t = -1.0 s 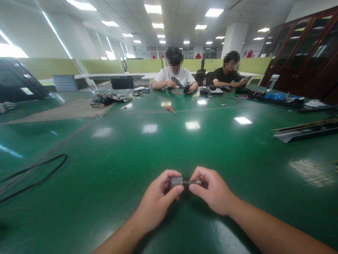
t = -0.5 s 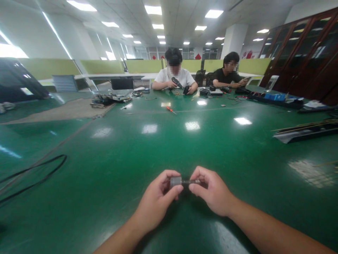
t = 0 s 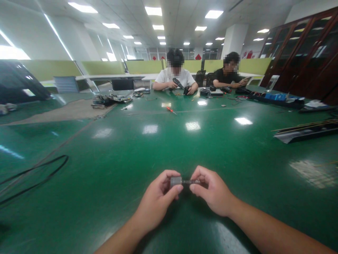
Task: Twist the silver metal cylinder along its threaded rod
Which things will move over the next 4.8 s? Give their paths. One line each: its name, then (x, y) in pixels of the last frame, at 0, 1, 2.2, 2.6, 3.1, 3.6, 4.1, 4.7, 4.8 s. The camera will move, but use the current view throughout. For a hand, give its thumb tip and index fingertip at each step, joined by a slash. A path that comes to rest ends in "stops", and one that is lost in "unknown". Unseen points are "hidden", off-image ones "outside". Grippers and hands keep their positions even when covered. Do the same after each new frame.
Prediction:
left hand: (182, 185)/(180, 178) (182, 184)/(180, 178) (181, 183)/(179, 177) (180, 183)/(180, 177) (179, 182)/(179, 176) stops

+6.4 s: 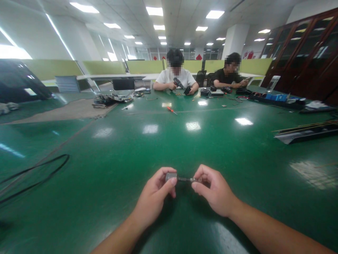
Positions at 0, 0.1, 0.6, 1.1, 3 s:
right hand: (193, 184)/(196, 184) (193, 184)/(196, 184) (193, 184)/(196, 184) (193, 184)/(196, 183) (198, 163)/(200, 183)

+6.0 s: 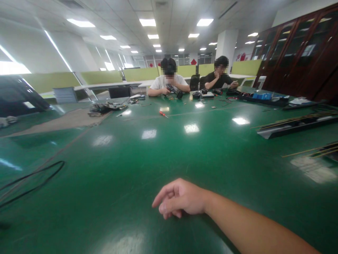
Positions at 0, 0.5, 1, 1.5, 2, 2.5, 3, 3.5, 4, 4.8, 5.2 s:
silver metal cylinder on threaded rod: hidden (155, 185) (166, 184) (166, 182) (165, 184) stops
right hand: (157, 215)/(154, 210) (173, 193)/(166, 172) (179, 190)/(171, 176) (175, 189)/(170, 185) (171, 188)/(169, 185) (170, 188)/(167, 186) (171, 189)/(169, 188) stops

